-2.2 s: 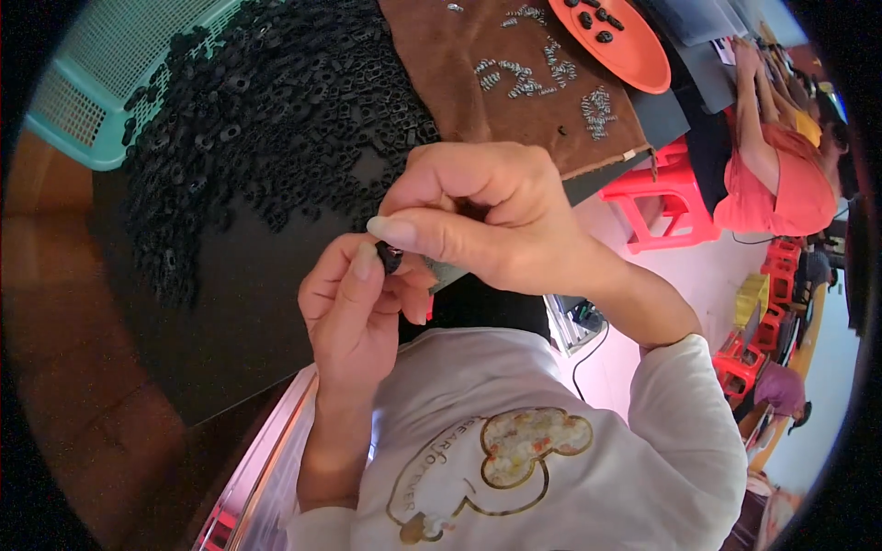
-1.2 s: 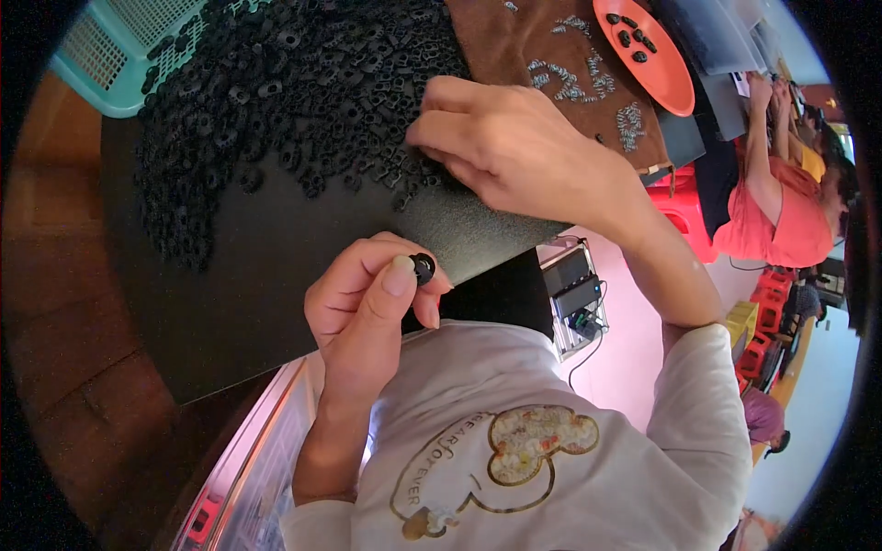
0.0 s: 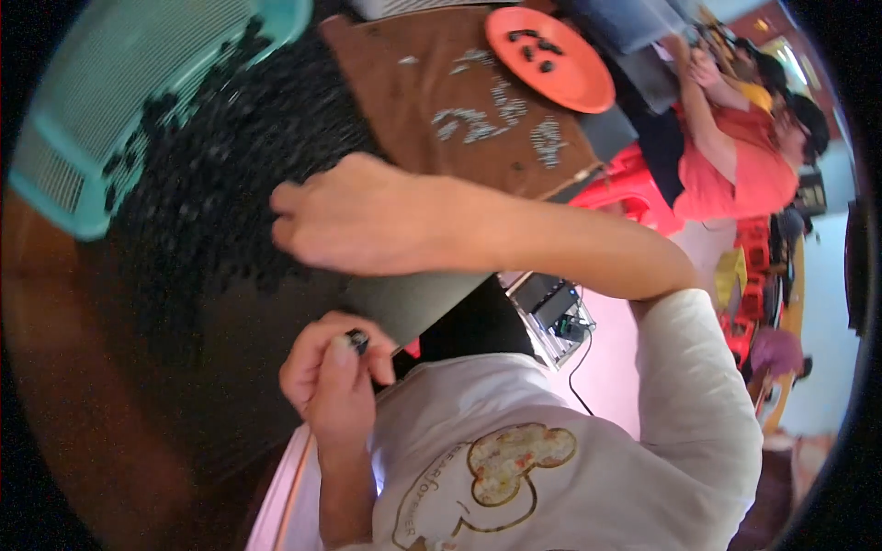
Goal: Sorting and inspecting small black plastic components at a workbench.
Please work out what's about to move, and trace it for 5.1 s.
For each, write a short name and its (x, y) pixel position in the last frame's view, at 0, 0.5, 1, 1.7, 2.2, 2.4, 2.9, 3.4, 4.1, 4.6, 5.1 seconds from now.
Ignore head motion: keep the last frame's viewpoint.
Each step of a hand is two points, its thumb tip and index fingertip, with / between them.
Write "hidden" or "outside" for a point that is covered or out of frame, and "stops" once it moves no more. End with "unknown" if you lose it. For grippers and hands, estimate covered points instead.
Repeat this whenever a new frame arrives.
black oval plastic cord-lock housing: (357, 340) (336, 351) (342, 346) (334, 345) (332, 345) (333, 343) (334, 348) (359, 343) (371, 345) (342, 341) (344, 335)
small black plastic plunger insert: hidden hidden hidden hidden hidden hidden hidden hidden hidden (324, 290) (340, 330)
left hand: (338, 342)/(363, 341) (312, 349)/(344, 355) (321, 346)/(353, 353) (314, 347)/(337, 347) (312, 342)/(339, 353) (315, 343)/(340, 352) (317, 348)/(340, 354) (336, 345)/(363, 343) (353, 349)/(379, 348) (316, 346)/(347, 342) (315, 341)/(347, 329)
right hand: (326, 246)/(317, 230) (323, 263)/(318, 240) (678, 63)/(600, 33) (686, 84)/(644, 56) (684, 79)/(638, 50) (683, 81)/(634, 48) (677, 82)/(626, 47) (560, 79)/(530, 79) (322, 236)/(320, 223) (339, 301)/(337, 291) (360, 339)/(350, 333)

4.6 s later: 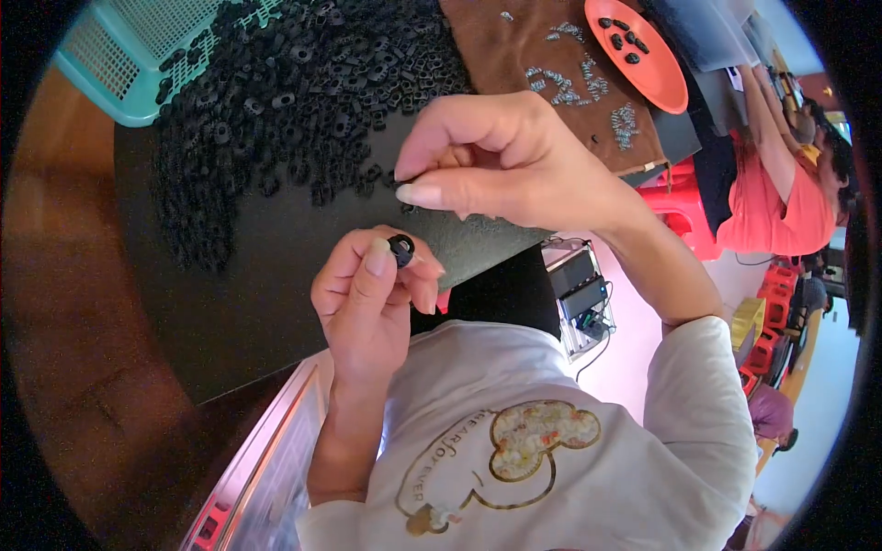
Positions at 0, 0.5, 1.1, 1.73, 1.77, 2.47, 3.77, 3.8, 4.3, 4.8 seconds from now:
black oval plastic cord-lock housing: (400, 251) (403, 245) (411, 244) (426, 251) (427, 251) (426, 253) (445, 251) (446, 251) (442, 244) (446, 251)
small black plastic plunger insert: (401, 185) (409, 229) (426, 230) (434, 239) (435, 239) (432, 242) hidden hidden (451, 231) (448, 234)
left hand: (370, 250)/(404, 254) (370, 245)/(407, 240) (376, 239)/(415, 244) (401, 243)/(427, 247) (402, 244)/(428, 248) (407, 249)/(428, 249) (431, 250)/(441, 246) (432, 253)/(440, 244) (429, 246)/(446, 246) (435, 257)/(453, 260)
right hand: (416, 198)/(414, 190) (429, 243)/(419, 236) (442, 227)/(445, 227) (457, 247)/(463, 250) (458, 248)/(465, 250) (461, 241)/(466, 242) (480, 240)/(480, 247) (481, 241)/(480, 248) (469, 230)/(472, 230) (477, 239)/(478, 239)

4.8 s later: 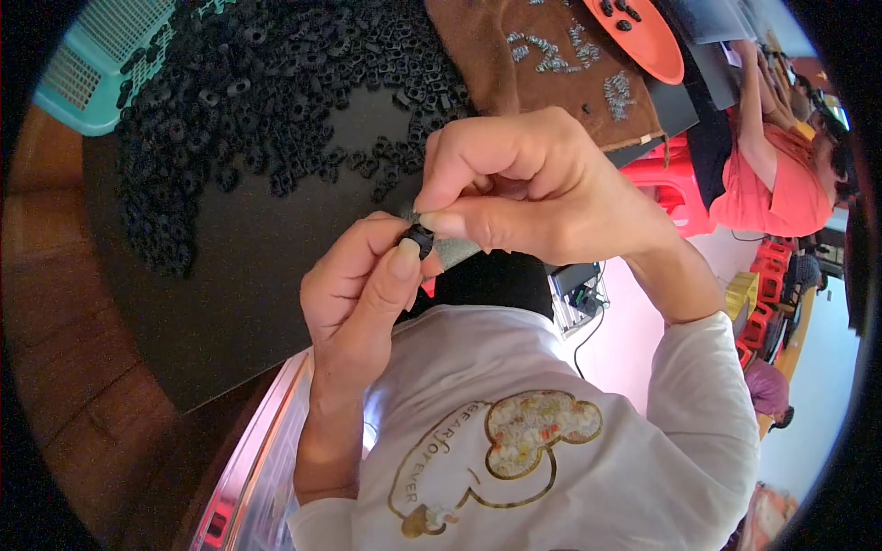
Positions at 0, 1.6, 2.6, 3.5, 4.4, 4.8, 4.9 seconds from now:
black oval plastic cord-lock housing: (418, 241) (418, 261) (409, 250) (418, 258) (416, 249) stops
small black plastic plunger insert: (418, 223) (425, 246) (408, 227) hidden (416, 231) hidden hidden
left hand: (405, 249)/(427, 249) (417, 276)/(424, 251) (404, 266)/(424, 237) (406, 273)/(422, 233) (408, 277)/(424, 232) (401, 267)/(413, 235) (398, 265)/(411, 233)
right hand: (451, 227)/(452, 228) (465, 238)/(468, 245) (440, 247)/(445, 236) (438, 276)/(436, 235) (442, 258)/(434, 206) (434, 256)/(425, 217) (438, 251)/(436, 208)

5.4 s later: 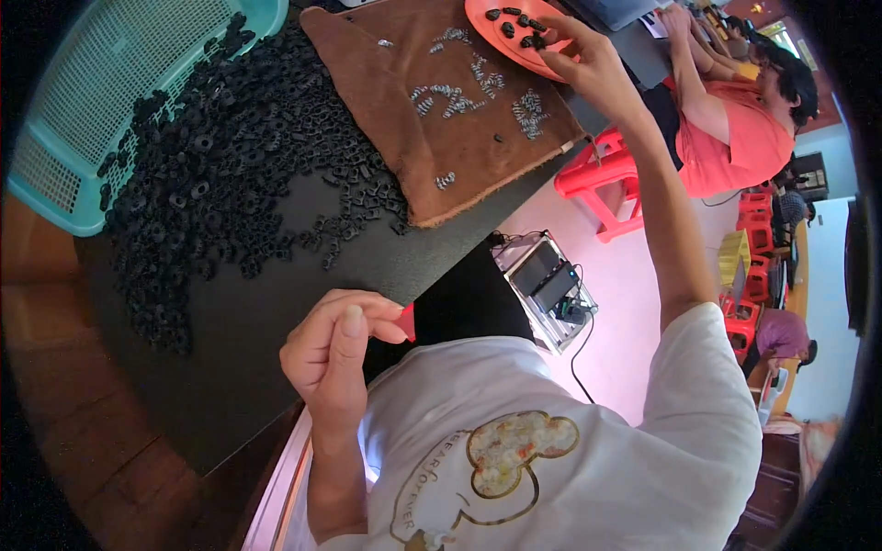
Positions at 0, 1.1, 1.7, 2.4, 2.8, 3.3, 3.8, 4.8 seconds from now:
black oval plastic cord-lock housing: (537, 41) (519, 43) stops
black oval plastic cord-lock housing: hidden (221, 262) (219, 260) (301, 305) (335, 307) (341, 328) (339, 325) (304, 311)
left hand: (352, 312)/(382, 305) (368, 305)/(392, 306) (353, 304)/(382, 304) (280, 316)/(312, 288) (309, 317)/(331, 282) (316, 322)/(352, 321) (312, 322)/(349, 325) (273, 310)/(317, 306)
right hand: (547, 52)/(546, 24) (290, 224)/(261, 210) (239, 261)/(228, 247) (339, 312)/(303, 283) (362, 321)/(333, 290) (468, 138)/(467, 128) (487, 114)/(487, 102) (329, 304)/(314, 298)

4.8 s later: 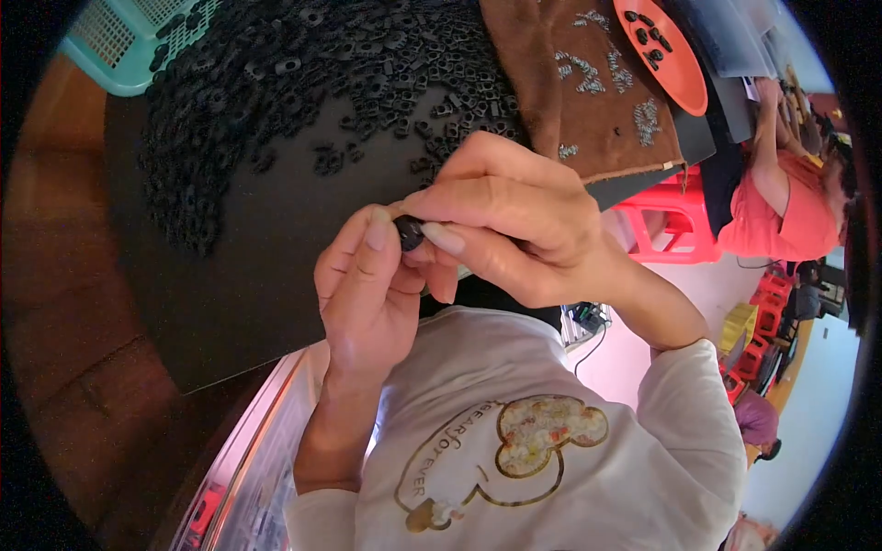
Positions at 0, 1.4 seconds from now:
black oval plastic cord-lock housing: (408, 231) (439, 253)
left hand: (359, 220)/(418, 231) (410, 237)/(453, 258)
right hand: (445, 233)/(429, 219) (377, 154)/(376, 137)

